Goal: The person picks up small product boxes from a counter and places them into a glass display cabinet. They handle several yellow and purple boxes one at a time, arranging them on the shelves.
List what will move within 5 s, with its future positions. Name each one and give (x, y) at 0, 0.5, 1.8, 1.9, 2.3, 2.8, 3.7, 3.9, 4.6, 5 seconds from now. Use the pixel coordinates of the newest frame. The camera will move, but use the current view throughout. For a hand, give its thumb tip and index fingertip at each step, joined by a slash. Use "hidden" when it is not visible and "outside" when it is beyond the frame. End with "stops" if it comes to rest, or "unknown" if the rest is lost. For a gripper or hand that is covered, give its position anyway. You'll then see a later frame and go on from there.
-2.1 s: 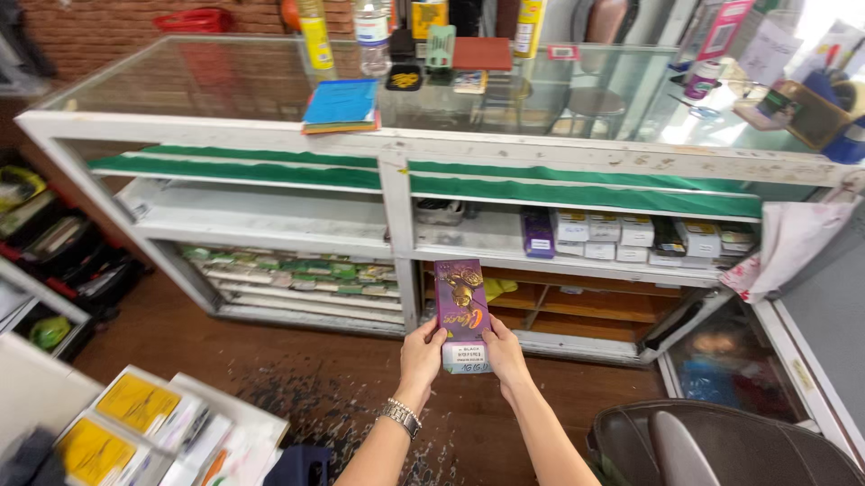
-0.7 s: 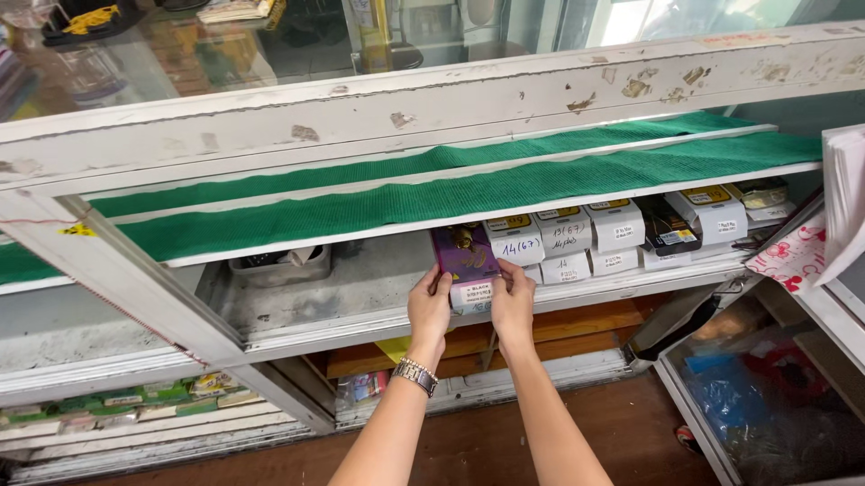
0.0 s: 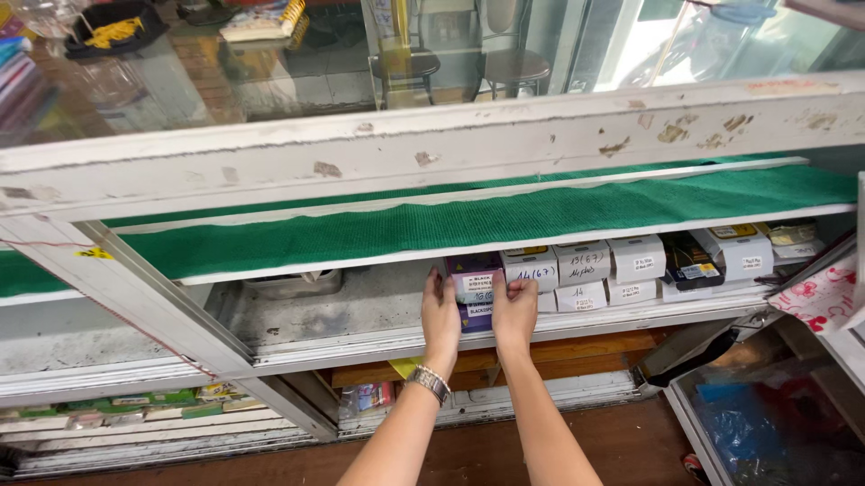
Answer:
left hand: (447, 277)/(435, 265) (456, 275)/(463, 274) unknown

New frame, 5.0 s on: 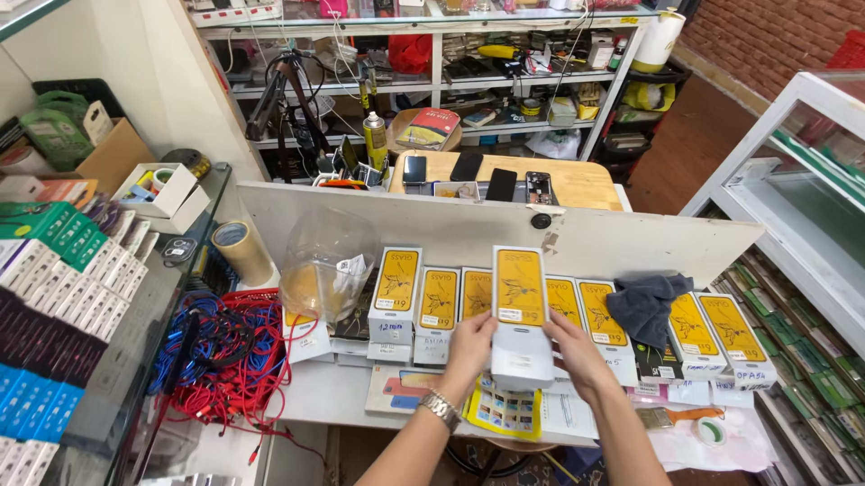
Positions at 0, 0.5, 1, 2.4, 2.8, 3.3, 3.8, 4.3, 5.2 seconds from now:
yellow and white screen protector box: (520, 308) (587, 332) (493, 318) (474, 284) (666, 362) outside outside outside outside
left hand: (494, 321)/(494, 314) (555, 337)/(552, 333) (462, 325)/(462, 319) (447, 279)/(442, 297) (607, 338)/(593, 362) outside outside outside outside
right hand: (545, 324)/(544, 311) (605, 345)/(597, 329) (509, 331)/(506, 316) (492, 290)/(474, 308) (651, 353)/(619, 368) outside outside outside outside

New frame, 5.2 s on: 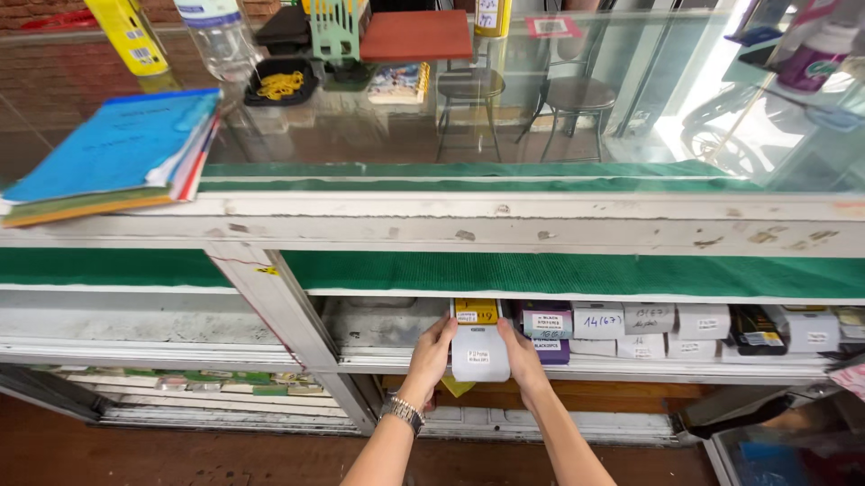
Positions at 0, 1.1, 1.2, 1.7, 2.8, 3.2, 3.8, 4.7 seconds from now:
yellow and white screen protector box: (477, 335) (495, 319) (506, 322) (506, 322) (506, 322) (506, 322) (506, 322) hidden
left hand: (454, 320)/(450, 314) (466, 309)/(463, 305) (466, 329)/(469, 322) (453, 358)/(459, 351) outside outside unknown
right hand: (502, 320)/(496, 327) (538, 320)/(531, 338) (530, 321)/(523, 329) (487, 343)/(488, 339) outside outside unknown

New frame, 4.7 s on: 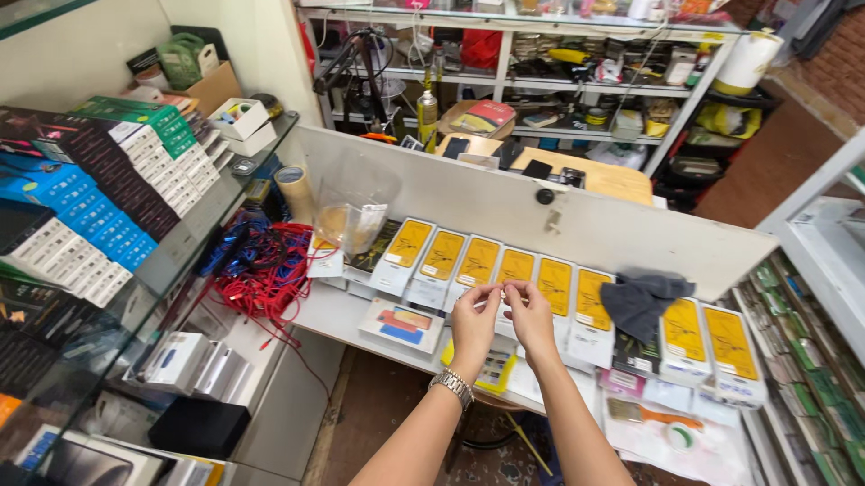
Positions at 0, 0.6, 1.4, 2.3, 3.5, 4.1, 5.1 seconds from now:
yellow and white screen protector box with handwriting: (731, 351) (731, 351) (731, 351) (731, 351) (731, 351) (717, 332) (725, 332)
left hand: (497, 290)/(499, 288) (365, 254)/(366, 251) (391, 253)/(380, 242) (599, 297)/(599, 294) (678, 334)/(676, 337) (664, 337)/(669, 346) (688, 351)/(683, 361)
right hand: (509, 290)/(505, 288) (428, 259)/(421, 269) (421, 251)/(419, 260) (613, 301)/(617, 300) (740, 361)/(728, 363) (703, 354)/(688, 358) (714, 356)/(697, 357)

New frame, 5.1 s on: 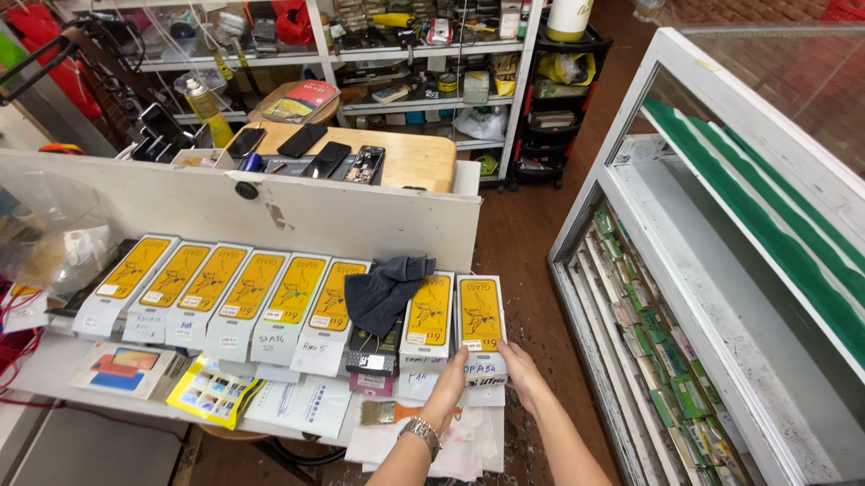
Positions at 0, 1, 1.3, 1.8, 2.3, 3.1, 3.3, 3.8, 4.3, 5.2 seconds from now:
yellow and white screen protector box with handwriting: (481, 323) (609, 338) (716, 385) (775, 412) (789, 424) (793, 442) (784, 442) (803, 443) (839, 440) (839, 440)
left hand: (464, 346)/(475, 353) (570, 345)/(579, 356) (669, 381)/(680, 398) (732, 399)/(738, 418) (771, 399)/(763, 419) (798, 412)/(789, 420) (793, 414)/(792, 427) (790, 401)/(784, 405) (773, 395)/(777, 401) (617, 354)/(622, 357)
right hand: (499, 342)/(494, 343) (623, 360)/(604, 359) (728, 416)/(705, 409) (779, 440)/(748, 439) (805, 444)/(780, 445) (824, 467)/(829, 469) (817, 464)/(826, 471) (835, 469)/(834, 474) (773, 417)/(766, 408) (645, 356)/(631, 343)

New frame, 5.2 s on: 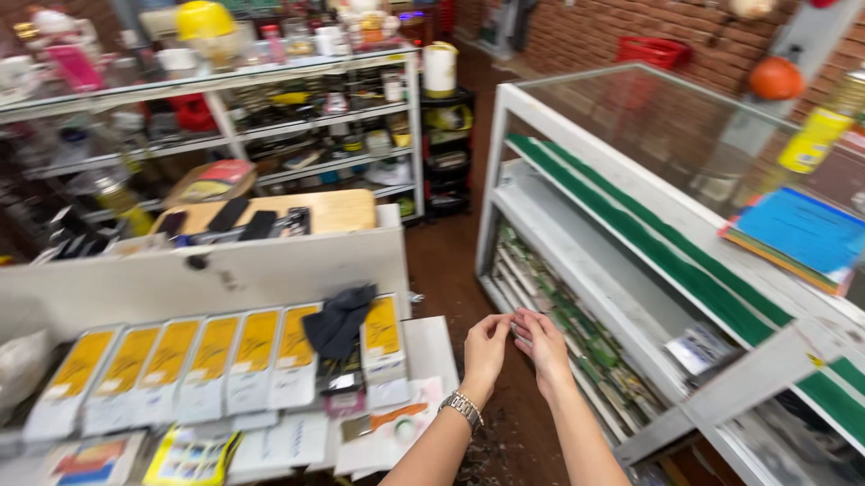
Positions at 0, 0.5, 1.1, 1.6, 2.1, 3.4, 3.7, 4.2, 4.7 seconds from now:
dark gray cloth: (339, 320) (339, 320) (339, 320) (339, 320) (339, 320) (339, 320) (355, 302) (331, 302) (344, 331)
left hand: (506, 317)/(511, 319) (346, 367)/(356, 363) outside outside/(36, 481) (52, 408)/(75, 399) (337, 317)/(341, 317) (360, 324)/(343, 304) (330, 322)/(312, 303) (292, 320)/(279, 309)
right hand: (528, 316)/(519, 311) (375, 354)/(368, 350) (157, 464)/(153, 459) (69, 453)/(63, 454) (105, 388)/(101, 388) (363, 310)/(364, 306) (402, 312)/(408, 309) (400, 318)/(419, 310) (317, 318)/(333, 291)

